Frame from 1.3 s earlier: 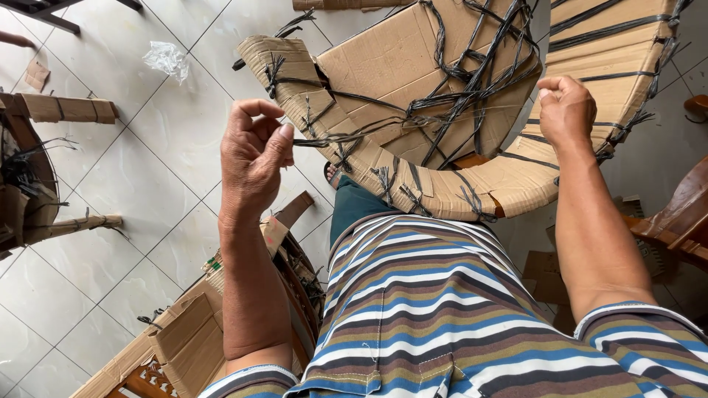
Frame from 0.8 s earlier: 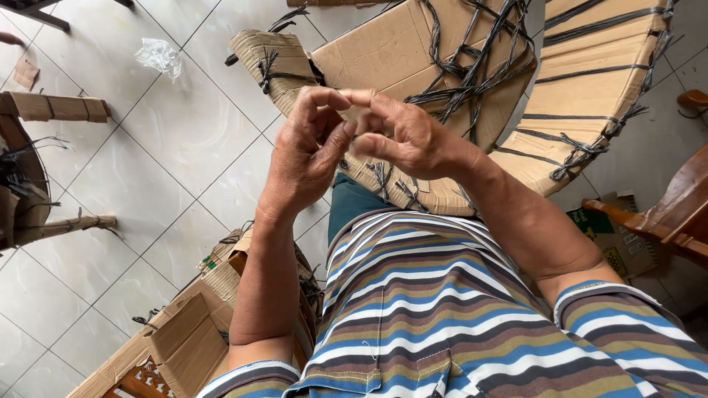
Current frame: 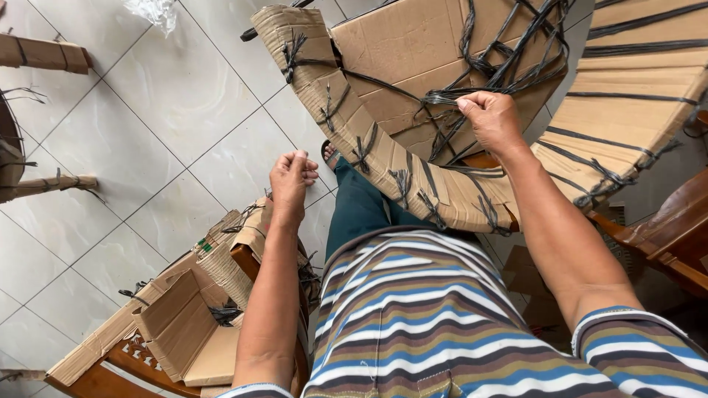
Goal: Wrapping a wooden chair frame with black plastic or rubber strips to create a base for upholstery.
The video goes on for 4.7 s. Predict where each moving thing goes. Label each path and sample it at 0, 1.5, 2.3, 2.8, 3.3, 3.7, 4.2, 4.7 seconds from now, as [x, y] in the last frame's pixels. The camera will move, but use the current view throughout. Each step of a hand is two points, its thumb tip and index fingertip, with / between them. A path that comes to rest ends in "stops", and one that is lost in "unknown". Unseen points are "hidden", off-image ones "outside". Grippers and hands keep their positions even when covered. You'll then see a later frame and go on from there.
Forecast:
black plastic strip: [440, 98] [370, 121] [319, 135] [321, 135] [357, 124] [352, 156] [332, 164] [322, 162]
left hand: [302, 151]/[304, 154] [287, 159]/[293, 170] [257, 137]/[266, 150] [264, 144]/[276, 152] [326, 147]/[333, 153] [344, 155]/[349, 158] [344, 154]/[351, 149] [338, 153]/[344, 151]
right hand: [458, 102]/[453, 101] [435, 85]/[433, 97] [410, 100]/[400, 105] [413, 82]/[403, 86] [392, 110]/[388, 121] [362, 155]/[362, 163] [350, 137]/[342, 144] [339, 140]/[338, 147]

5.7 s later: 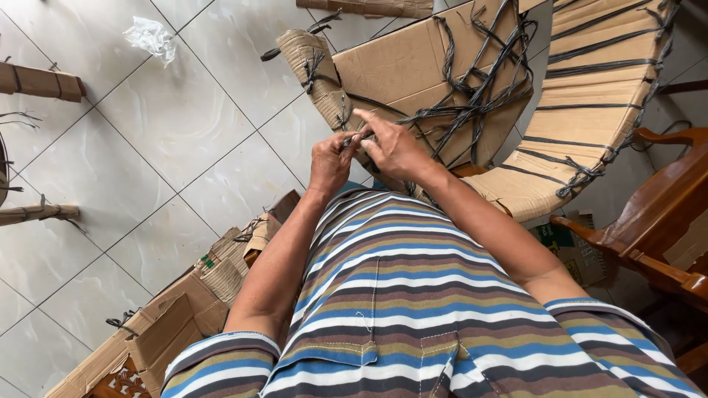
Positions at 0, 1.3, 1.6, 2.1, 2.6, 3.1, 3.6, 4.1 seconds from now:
black plastic strip: [356, 137] [359, 147] [358, 147] [354, 138] [361, 135] [383, 129] [367, 128] [359, 112]
left hand: [360, 134]/[364, 134] [353, 142]/[347, 135] [366, 151]/[353, 147] [350, 148]/[342, 153] [338, 153]/[334, 161] [360, 129]/[365, 132] [362, 137]/[362, 131] [363, 134]/[358, 141]
right hand: [369, 140]/[357, 109] [363, 146]/[360, 153] [360, 144]/[358, 153] [360, 127]/[363, 132] [384, 116]/[393, 124] [414, 112]/[417, 129] [371, 115]/[383, 128] [382, 88]/[375, 96]

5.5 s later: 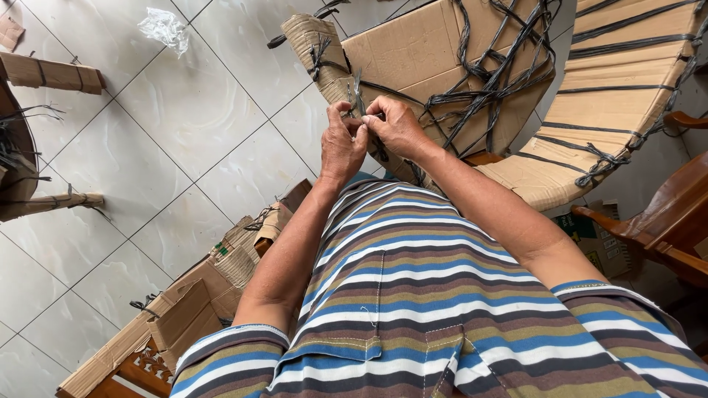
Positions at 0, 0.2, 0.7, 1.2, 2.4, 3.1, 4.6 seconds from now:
black plastic strip: [357, 107] [357, 106] [349, 111] [352, 108] [357, 119] [361, 127] [361, 127]
left hand: [364, 127]/[350, 107] [363, 132]/[351, 108] [362, 133]/[352, 108] [355, 134]/[355, 113] [361, 133]/[355, 137] [342, 144]/[340, 146] [341, 90]/[312, 100]
right hand: [367, 120]/[365, 117] [366, 119]/[364, 112] [365, 126]/[357, 122] [361, 128]/[362, 131] [363, 123]/[364, 123] [385, 110]/[390, 106] [468, 103]/[466, 104]

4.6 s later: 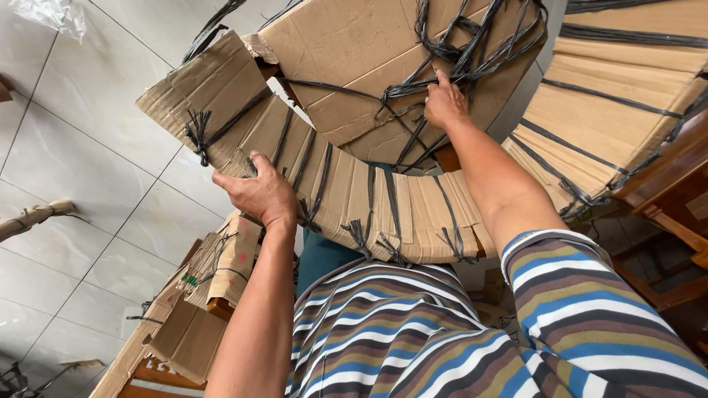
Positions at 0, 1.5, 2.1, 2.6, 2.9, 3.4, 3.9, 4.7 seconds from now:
black plastic strip: hidden [322, 242] [447, 240] [444, 249] [478, 211] [506, 188] [589, 154] [485, 230]
left hand: [250, 154]/[219, 168] [226, 215]/[259, 213] [397, 266]/[417, 229] [389, 274]/[387, 285] [358, 254]/[353, 269] [344, 223]/[327, 240] [330, 200]/[313, 185] [445, 253]/[446, 247]
right hand: [430, 98]/[429, 95] [368, 261]/[362, 259] [553, 194]/[521, 204] [585, 168]/[555, 178] [656, 164]/[617, 169] [689, 155]/[655, 157] outside [574, 199]/[543, 195]

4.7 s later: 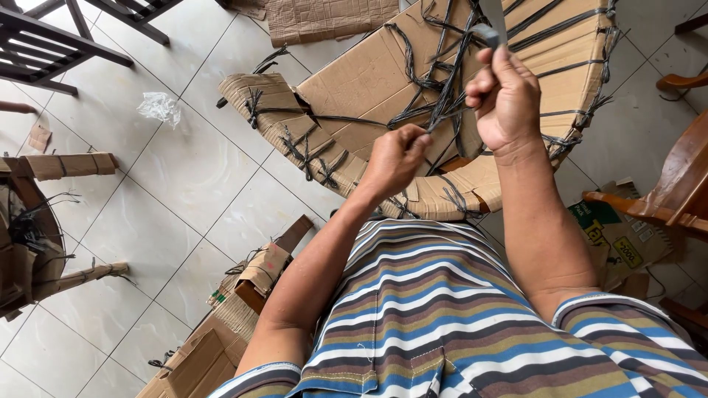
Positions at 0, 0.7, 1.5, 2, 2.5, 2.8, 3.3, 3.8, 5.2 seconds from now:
black plastic strip: [454, 105] [385, 116] [412, 94] [447, 96] [550, 98] [419, 179] [376, 252] [357, 240] [400, 136]
left hand: [430, 137]/[433, 143] [342, 114]/[350, 118] [231, 128]/[238, 142] [247, 139]/[247, 154] [189, 186]/[216, 203] [370, 177]/[367, 159] [381, 248]/[383, 246] [334, 237]/[343, 234] [310, 203]/[317, 210]
right hand: [500, 50]/[480, 56] [427, 114]/[429, 137] [618, 45]/[593, 71] unknown

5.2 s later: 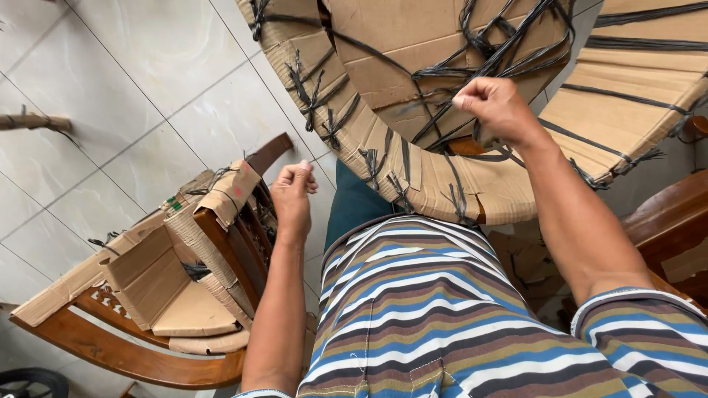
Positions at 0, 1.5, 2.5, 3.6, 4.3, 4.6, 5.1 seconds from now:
black plastic strip: [431, 124] [331, 165] [374, 141] [361, 134] [363, 144] [356, 145] [364, 149]
left hand: [305, 161]/[310, 170] [307, 178]/[306, 195] [371, 143]/[374, 155] [356, 131]/[363, 141] [361, 142]/[365, 136] [358, 143]/[367, 146] [351, 134]/[361, 145]
right hand: [456, 110]/[453, 108] [452, 95]/[454, 110] [380, 145]/[389, 152] [362, 129]/[366, 141] [364, 152]/[375, 156] [359, 144]/[365, 148] [373, 141]/[373, 144]

